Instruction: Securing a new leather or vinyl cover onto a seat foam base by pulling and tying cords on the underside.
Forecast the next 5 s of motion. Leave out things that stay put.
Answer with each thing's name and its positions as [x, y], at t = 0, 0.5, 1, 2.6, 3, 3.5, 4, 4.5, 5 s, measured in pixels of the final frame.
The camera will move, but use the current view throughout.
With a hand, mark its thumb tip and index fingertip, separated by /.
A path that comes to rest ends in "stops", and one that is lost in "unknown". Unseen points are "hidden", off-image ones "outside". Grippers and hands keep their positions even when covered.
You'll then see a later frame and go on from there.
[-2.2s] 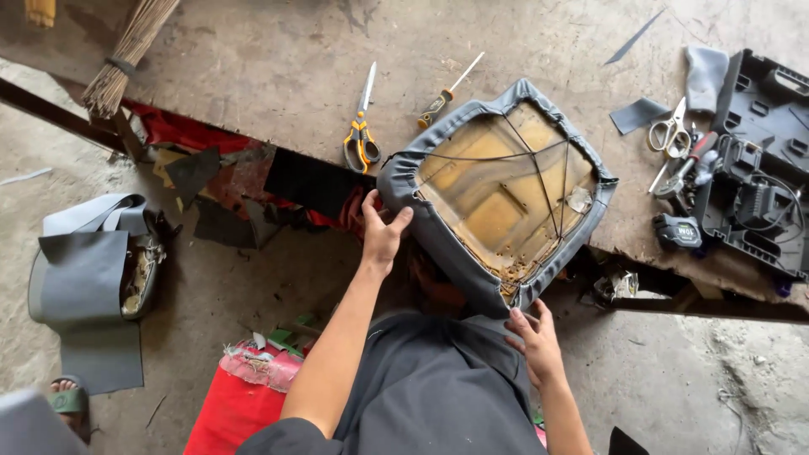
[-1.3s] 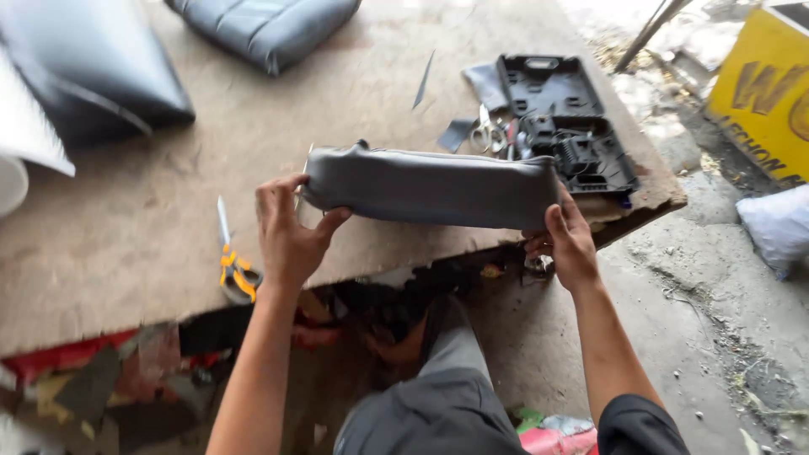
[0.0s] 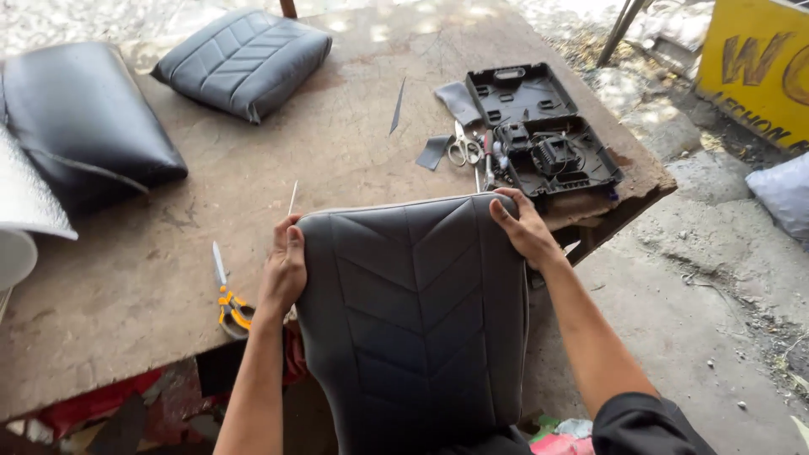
seat cushion with grey vinyl cover: [415, 322] [423, 314] [398, 310] [412, 326] [405, 328] [403, 324] [402, 317] [402, 318] [402, 330]
left hand: [290, 221]/[301, 212] [287, 244]/[316, 250] [303, 277]/[330, 292] unknown
right hand: [500, 190]/[497, 189] [517, 196]/[504, 199] [537, 222]/[489, 219] [426, 241]/[432, 230] [428, 252]/[426, 238] [426, 243]/[429, 246] [424, 241]/[425, 238] [427, 240]/[434, 250] [421, 266]/[428, 253]

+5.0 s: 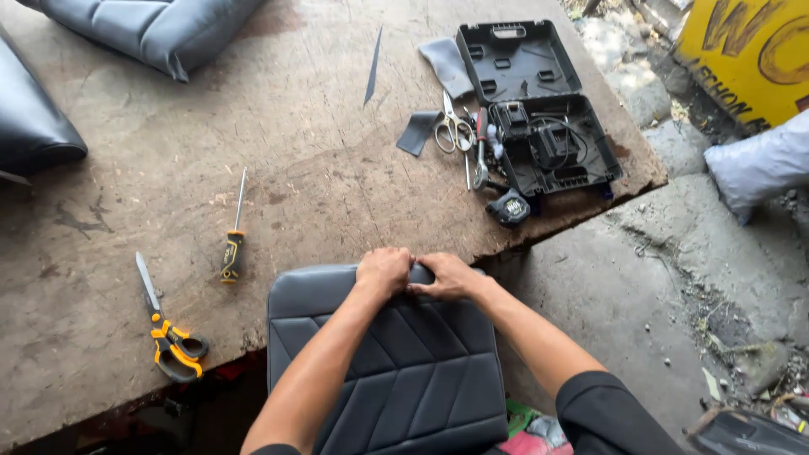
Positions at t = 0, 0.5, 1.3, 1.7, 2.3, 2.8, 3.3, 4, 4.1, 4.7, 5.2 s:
seat cushion with grey vinyl cover: [386, 364] [399, 387] [361, 401] [362, 287] [359, 281] [364, 282] [366, 284] [375, 298] [374, 299] [369, 301] [371, 316]
left hand: [403, 261]/[401, 266] [433, 263]/[410, 278] [410, 434]/[431, 334] [349, 390]/[362, 348] [347, 364]/[342, 354] [358, 356]/[348, 355] [364, 360]/[360, 357] [391, 375]/[382, 374] [388, 379]/[382, 375] [385, 386]/[383, 381] [385, 392]/[382, 387]
right hand: [407, 289]/[413, 267] [416, 316]/[437, 290] [506, 454]/[478, 360] [389, 369]/[395, 356] [376, 374]/[394, 360] [369, 361]/[386, 355] [376, 367]/[381, 353] [400, 385]/[401, 360] [410, 384]/[412, 358] [448, 367]/[471, 336] [466, 359]/[481, 331]

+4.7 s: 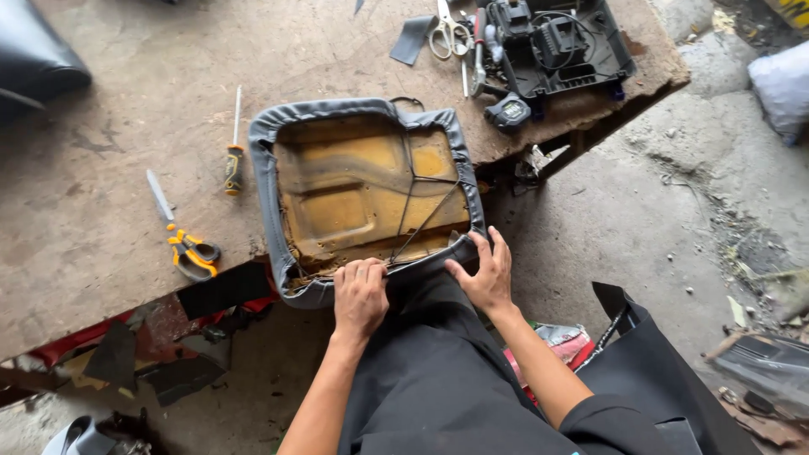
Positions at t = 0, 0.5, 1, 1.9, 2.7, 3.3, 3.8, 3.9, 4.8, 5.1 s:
seat cushion with grey vinyl cover: [364, 196] [367, 212] [381, 252] [382, 252] [380, 206] [385, 188] stops
black cord: [412, 187] [412, 187] [412, 187] [425, 232] [409, 251] [394, 268] [389, 277] [392, 276] [407, 257] [413, 257]
left hand: [386, 281]/[383, 275] [387, 288]/[384, 282] [413, 328]/[406, 321] [415, 272]/[420, 267] unknown
right hand: [447, 265]/[469, 236] [465, 259]/[481, 233] [423, 324]/[418, 318] [411, 327]/[420, 320] [411, 294]/[418, 291] [387, 273]/[393, 270] [375, 335]/[370, 319] [371, 342]/[368, 332] [402, 325]/[397, 323] [403, 334]/[399, 333]

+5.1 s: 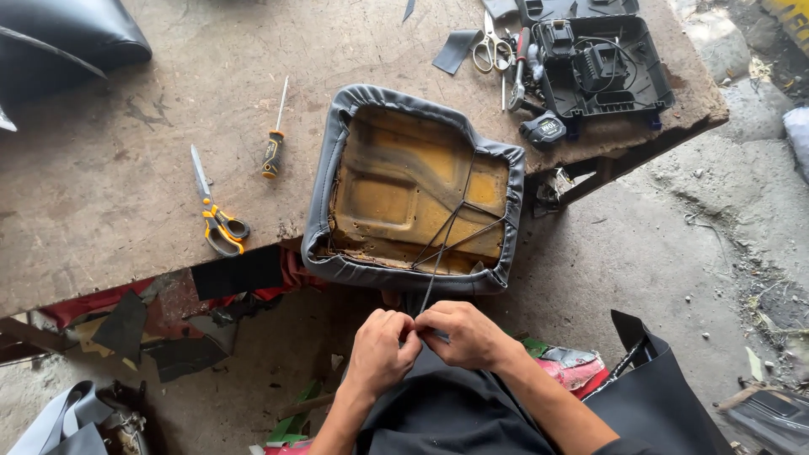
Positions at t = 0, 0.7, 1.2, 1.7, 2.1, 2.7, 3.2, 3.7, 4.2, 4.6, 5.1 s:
yellow and black scissors: [210, 211] [210, 211] [210, 211] [210, 211] [210, 211] [210, 211] [210, 211] [210, 211] [207, 210] [209, 216] [207, 239]
black cord: [437, 259] [444, 256] [443, 257] [456, 261] [441, 263] [456, 268] [465, 272] [444, 229] [458, 229] [453, 221] [460, 220]
left hand: [413, 333]/[408, 336] [418, 333]/[412, 339] [417, 326]/[417, 334] [427, 323]/[431, 325] [433, 321]/[437, 324] [439, 330]/[440, 336] [464, 367]/[462, 363] [246, 255]/[234, 256] [242, 225]/[212, 232] [226, 240]/[206, 242] [214, 270]/[204, 268]
right hand: [420, 333]/[416, 331] [430, 338]/[422, 334] [432, 326]/[429, 328] [438, 325]/[434, 323] [441, 319]/[438, 315] [456, 331]/[453, 325] [486, 246]/[484, 244] [475, 209]/[472, 212] [497, 237]/[494, 249] [498, 239]/[497, 249] [516, 242]/[508, 253]

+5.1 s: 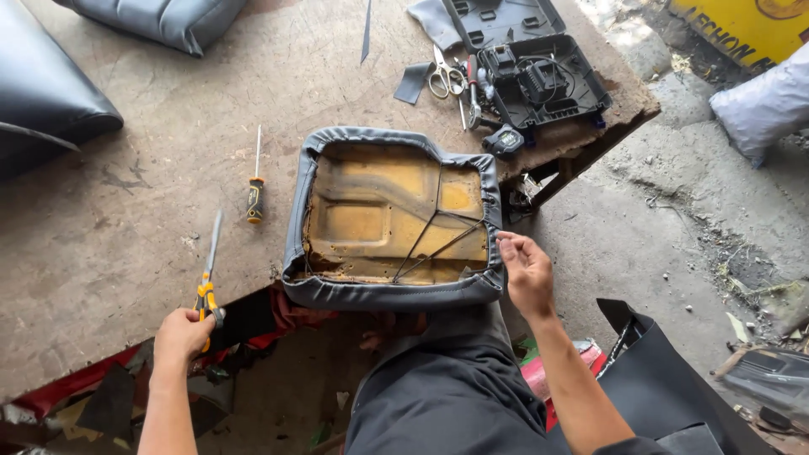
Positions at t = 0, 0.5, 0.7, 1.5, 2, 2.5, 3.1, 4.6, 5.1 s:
yellow and black scissors: [206, 288] [233, 288] [217, 290] [199, 248] [216, 278] [341, 333] [375, 324] [364, 375] [344, 403]
black cord: [449, 230] [427, 241] [420, 251] [426, 240] [432, 227] stops
left hand: [217, 318]/[206, 319] [245, 310]/[237, 310] [235, 304]/[236, 316] [221, 244]/[178, 243] [225, 269]/[216, 268] [350, 332]/[344, 319] [379, 316]/[384, 314] [395, 301]/[397, 300] [392, 303]/[393, 304]
right hand: [504, 239]/[499, 251] [411, 310]/[413, 311] [393, 331]/[394, 329] [410, 307]/[400, 279] [390, 303]/[391, 285] [404, 299]/[404, 285] [402, 300]/[401, 290] [407, 293]/[394, 294] [405, 289]/[396, 280]

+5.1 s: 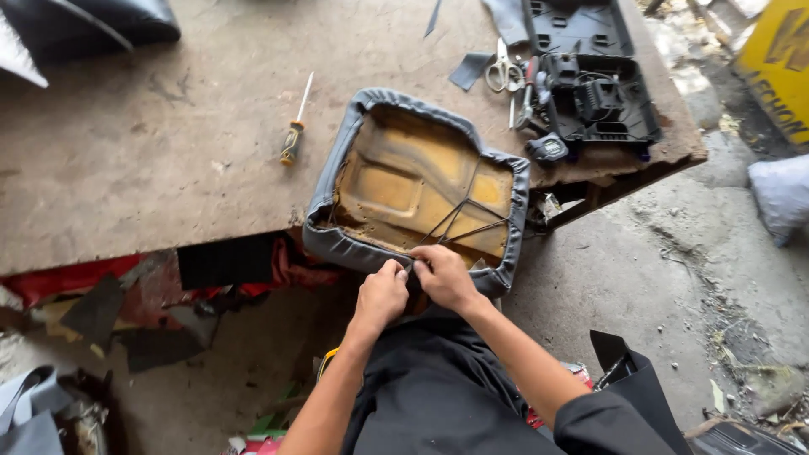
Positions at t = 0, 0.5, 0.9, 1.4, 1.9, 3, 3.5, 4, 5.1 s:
yellow and black scissors: [334, 355] [389, 320] [399, 306] [386, 334] [362, 333] [364, 321] [385, 334] [359, 320] [350, 343]
black cord: [459, 212] [449, 261] [459, 253] [463, 252] [465, 215] stops
left hand: [401, 273]/[401, 276] [392, 267]/[390, 256] [389, 345]/[375, 297] [391, 303]/[369, 277] [386, 304]/[392, 291] [393, 296]/[400, 276] [402, 301]/[408, 277] [391, 294]/[393, 275] [377, 314]/[385, 293]
right hand: [418, 263]/[411, 253] [385, 345]/[394, 354] [408, 333]/[418, 344] [410, 355]/[404, 357] [412, 271]/[413, 260] [414, 267]/[410, 261] [413, 265]/[409, 258] [414, 265]/[410, 258] [421, 273]/[415, 260]

